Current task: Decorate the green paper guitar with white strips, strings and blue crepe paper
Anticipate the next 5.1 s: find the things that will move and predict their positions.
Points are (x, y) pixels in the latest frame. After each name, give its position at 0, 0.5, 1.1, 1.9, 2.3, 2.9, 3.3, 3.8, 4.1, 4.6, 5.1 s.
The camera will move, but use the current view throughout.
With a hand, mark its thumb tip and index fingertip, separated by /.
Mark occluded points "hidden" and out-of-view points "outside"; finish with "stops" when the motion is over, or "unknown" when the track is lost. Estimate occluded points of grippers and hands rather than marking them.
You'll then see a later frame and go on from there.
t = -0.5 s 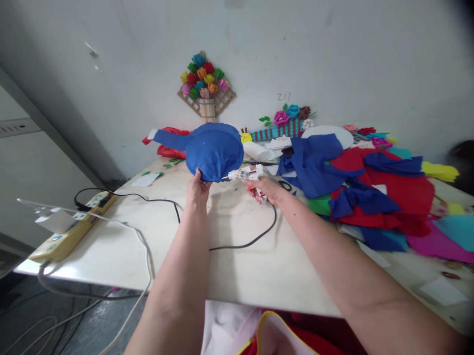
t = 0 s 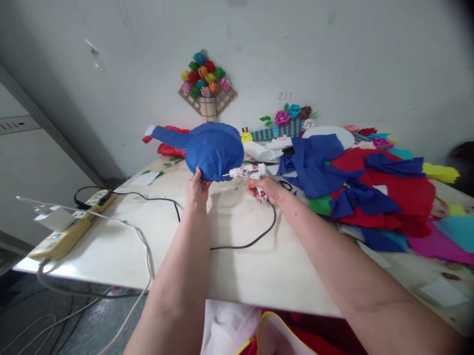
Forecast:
white hot glue gun: (250, 173) (249, 175) (250, 174) (249, 175) (251, 176) (249, 175) (249, 176) (247, 176) (247, 177) (245, 178) (243, 180)
right hand: (245, 180)/(249, 189) (244, 180)/(248, 189) (244, 181)/(250, 189) (244, 184)/(249, 191) (245, 186)/(251, 191) (244, 184)/(250, 191) (242, 185)/(250, 190) (241, 187)/(248, 191) (241, 188)/(246, 191) (240, 189)/(244, 190) (239, 191)/(243, 191)

